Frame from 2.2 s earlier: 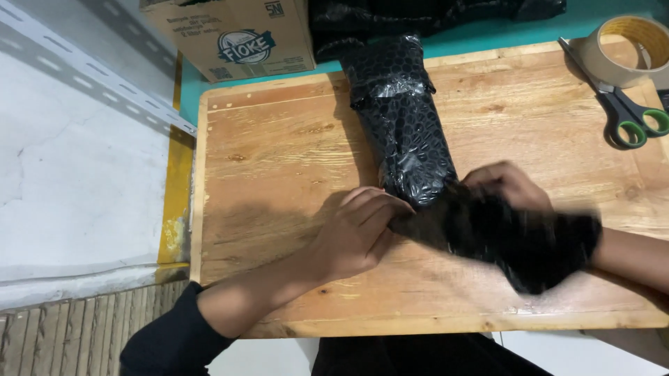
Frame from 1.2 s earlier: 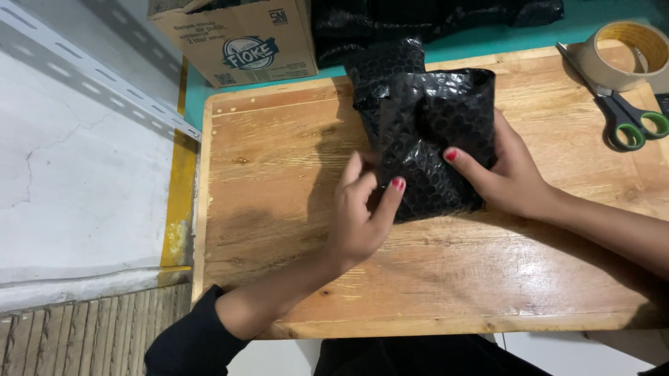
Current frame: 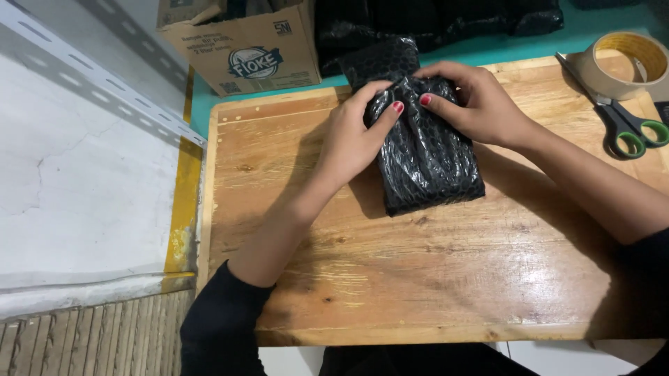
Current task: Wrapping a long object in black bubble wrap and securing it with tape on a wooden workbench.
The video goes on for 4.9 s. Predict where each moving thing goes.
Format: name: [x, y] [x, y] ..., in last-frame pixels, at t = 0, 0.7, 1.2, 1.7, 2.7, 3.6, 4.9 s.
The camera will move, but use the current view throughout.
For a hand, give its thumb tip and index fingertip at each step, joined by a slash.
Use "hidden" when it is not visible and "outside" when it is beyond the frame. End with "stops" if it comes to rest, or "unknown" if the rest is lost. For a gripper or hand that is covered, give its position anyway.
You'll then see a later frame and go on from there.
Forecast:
long black bubble-wrapped package: [407, 117] [405, 114] [406, 116] [406, 116] [407, 115] [403, 111] [423, 145]
black bubble wrap sleeve: [426, 148] [427, 150] [427, 152] [428, 153] [440, 157] [443, 151] [421, 170]
left hand: [397, 105]/[393, 81] [386, 95]/[392, 98] [384, 98]/[388, 110] [371, 108]/[398, 94] [464, 147]/[410, 112] [483, 172]/[422, 103] outside
right hand: [422, 97]/[412, 78] [413, 95]/[414, 98] [416, 86]/[417, 94] [417, 90]/[413, 92] [416, 90]/[414, 81] outside outside

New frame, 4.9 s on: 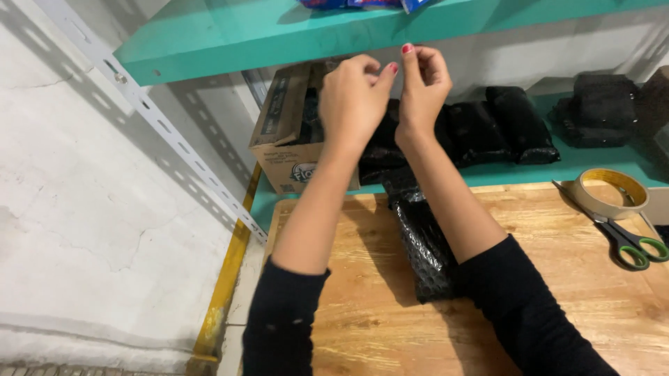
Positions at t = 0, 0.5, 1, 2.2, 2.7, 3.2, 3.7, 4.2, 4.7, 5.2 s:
long black bubble-wrapped package: [420, 228] [420, 228] [420, 228] [429, 215] [429, 215] [430, 215] [450, 302] [449, 308] [451, 312] [452, 314]
black bubble wrap sleeve: [431, 253] [431, 253] [431, 253] [446, 255] [445, 251] [441, 247] [464, 363] [468, 366] stops
small strip of clear tape: [403, 44] [404, 44] [447, 58] [411, 183] [420, 188] [426, 172] [445, 294] [445, 279] [445, 277] [443, 291]
left hand: [391, 64]/[381, 72] [401, 47]/[404, 52] [425, 144]/[380, 112] [428, 207]/[417, 205] [423, 204]/[413, 192] [427, 207]/[407, 183] [444, 300]/[425, 268] [452, 314]/[438, 298] [451, 303]/[435, 303] [445, 304]/[440, 291]
right hand: [409, 48]/[407, 57] [410, 49]/[405, 63] [452, 63]/[446, 78] [427, 180]/[430, 178] [430, 176]/[433, 175] [437, 173]/[437, 173] [456, 285]/[455, 285] [459, 278]/[463, 279] [458, 273]/[464, 278] [455, 292]/[468, 301]

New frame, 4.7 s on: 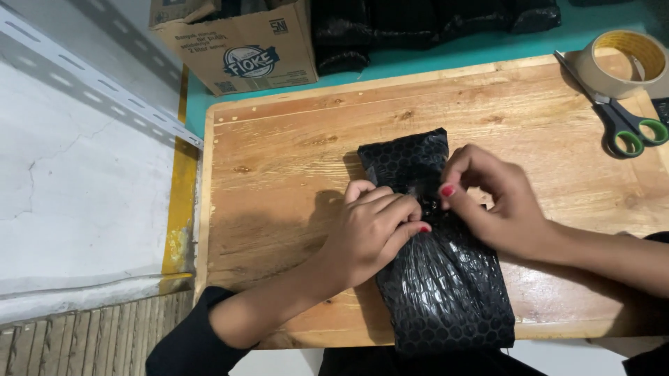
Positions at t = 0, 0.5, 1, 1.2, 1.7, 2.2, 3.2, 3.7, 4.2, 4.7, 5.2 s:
small strip of clear tape: [424, 193] [421, 209] [424, 206] [422, 210] stops
left hand: [430, 225]/[411, 226] [422, 225]/[417, 209] [422, 220]/[430, 206] [423, 221]/[423, 215] [416, 225]/[423, 222] [410, 226]/[418, 222] [414, 231]/[412, 227] [416, 226]/[421, 224] [401, 227]/[410, 235] [397, 222]/[405, 232] [402, 232]/[412, 232]
right hand: [441, 188]/[447, 193] [435, 208]/[449, 218] [431, 210]/[442, 219] [428, 213]/[439, 220] [429, 213]/[436, 219] [431, 213]/[437, 218] [432, 219]/[438, 219] [431, 219]/[439, 219] [430, 220]/[440, 219] [434, 215]/[441, 215] [437, 216]/[445, 183]

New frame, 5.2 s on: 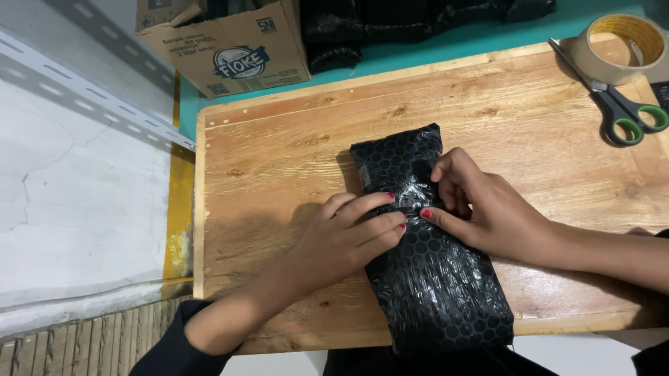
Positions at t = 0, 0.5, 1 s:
left hand: [393, 232]/[403, 232] [390, 225]/[395, 236] [387, 232]/[391, 237]
right hand: [430, 214]/[436, 180] [444, 194]/[438, 186] [449, 315]/[402, 238]

